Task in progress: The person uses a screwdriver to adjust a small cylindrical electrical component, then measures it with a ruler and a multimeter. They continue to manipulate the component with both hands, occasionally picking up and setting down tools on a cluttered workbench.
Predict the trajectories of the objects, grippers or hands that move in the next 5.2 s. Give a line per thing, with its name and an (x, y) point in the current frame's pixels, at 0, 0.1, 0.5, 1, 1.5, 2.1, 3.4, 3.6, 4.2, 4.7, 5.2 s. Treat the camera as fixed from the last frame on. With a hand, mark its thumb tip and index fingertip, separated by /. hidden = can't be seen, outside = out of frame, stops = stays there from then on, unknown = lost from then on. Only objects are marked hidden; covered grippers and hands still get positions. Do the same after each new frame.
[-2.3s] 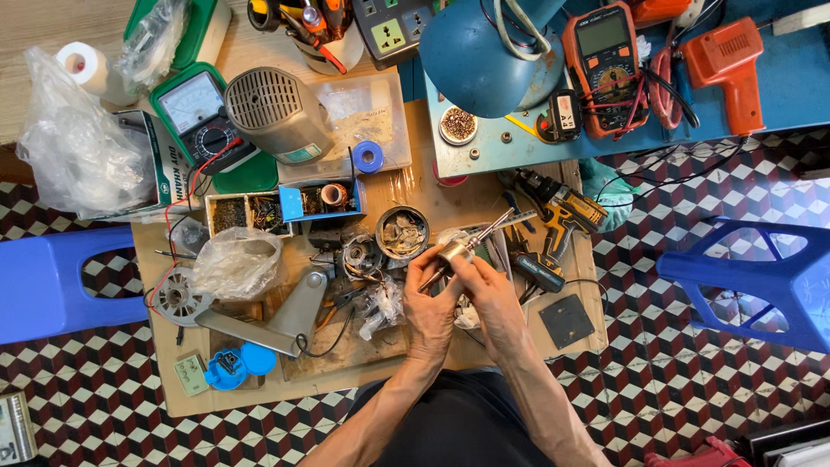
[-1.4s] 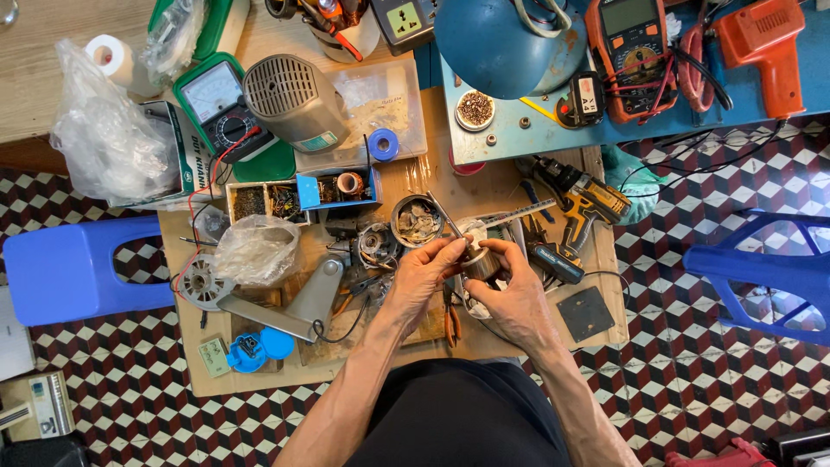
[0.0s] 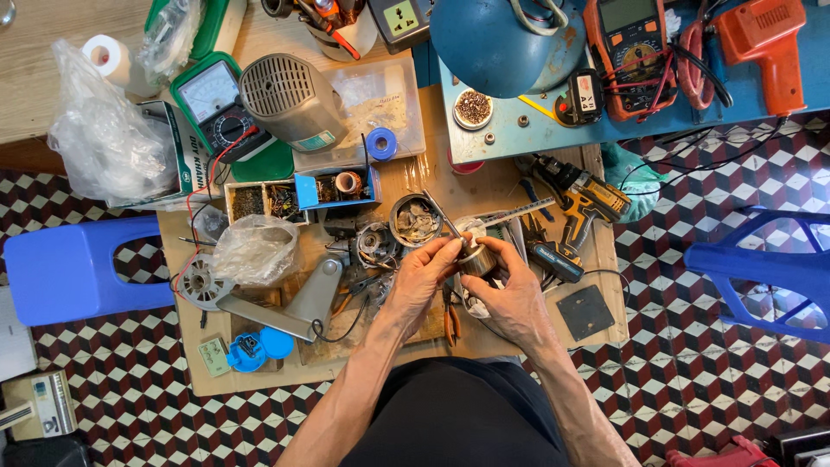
small metal bushing: (464, 240) (465, 239) (460, 244) (468, 238) (491, 246) stops
left hand: (454, 244)/(471, 240) (455, 243)/(473, 239) (456, 250)/(463, 245) (479, 265)/(471, 242) (488, 277)/(467, 239) (491, 280)/(470, 242) stops
right hand: (465, 281)/(479, 242) (467, 279)/(481, 241) (461, 281)/(476, 244) (489, 270)/(490, 246) (499, 249)/(486, 241) (503, 249)/(489, 246) (506, 252)/(492, 250) stops

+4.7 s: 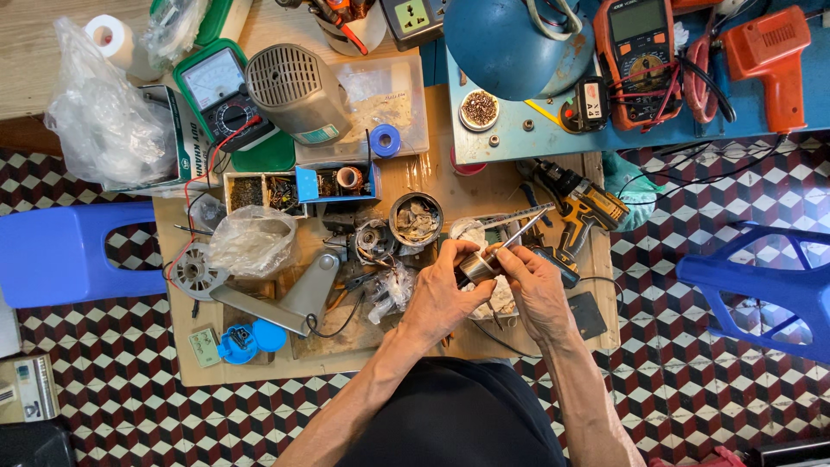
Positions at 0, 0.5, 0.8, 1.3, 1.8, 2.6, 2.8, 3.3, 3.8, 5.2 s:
right hand: (505, 254)/(489, 253) (503, 259)/(489, 252) (510, 252)/(498, 245) (518, 248)/(508, 240) (504, 257)/(488, 253) (502, 255)/(486, 252) (499, 255)/(486, 255) stops

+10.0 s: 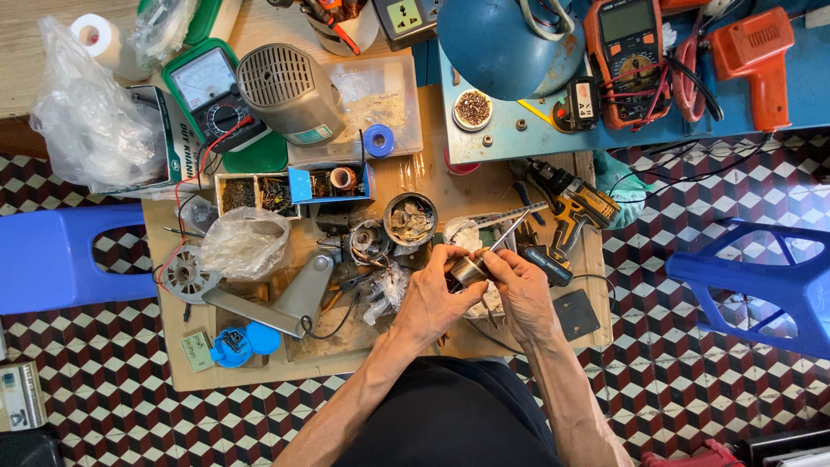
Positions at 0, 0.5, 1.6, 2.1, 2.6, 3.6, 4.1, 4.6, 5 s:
metal motor rotor with long shaft: (467, 271) (467, 275) (467, 274) (470, 274) (468, 276) (440, 287) (424, 301) (422, 288) (424, 270)
left hand: (481, 286)/(461, 255) (481, 289)/(463, 257) (483, 289)/(463, 256) (486, 289)/(464, 257) (484, 292)/(464, 260) (456, 295)/(441, 267) (440, 310)/(422, 285) (435, 298)/(417, 276) (439, 280)/(417, 256)
right hand: (492, 257)/(479, 256) (492, 259)/(479, 258) (493, 257)/(482, 258) (494, 256)/(483, 261) (493, 260)/(483, 261) (493, 238)/(484, 236) (512, 131)/(514, 118) (520, 123)/(526, 103) (517, 129)/(523, 120)

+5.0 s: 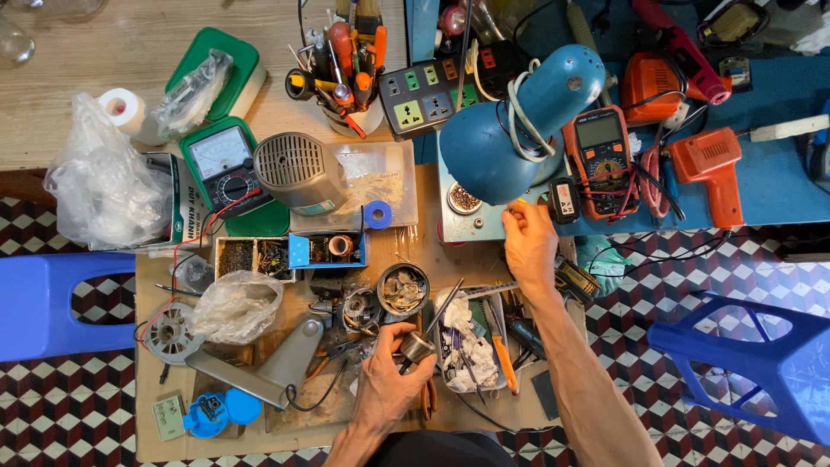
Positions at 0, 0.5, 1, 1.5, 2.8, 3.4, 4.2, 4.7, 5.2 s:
metal motor rotor with long shaft: (415, 348) (436, 339) (439, 348) (446, 337) (452, 346) stops
small metal bushing: hidden (510, 265) (500, 280) (462, 324) (467, 331) stops
left hand: (430, 359)/(409, 332) (450, 354)/(428, 323) (449, 362)/(434, 334) (461, 355)/(439, 322) (468, 363)/(447, 328) stops
right hand: (508, 214)/(513, 205) (519, 268)/(514, 260) (506, 280)/(505, 275) (476, 315)/(464, 313) (479, 330)/(466, 327) (480, 331)/(467, 329) (480, 331)/(465, 329) (476, 331)/(462, 331) (482, 333)/(467, 331)

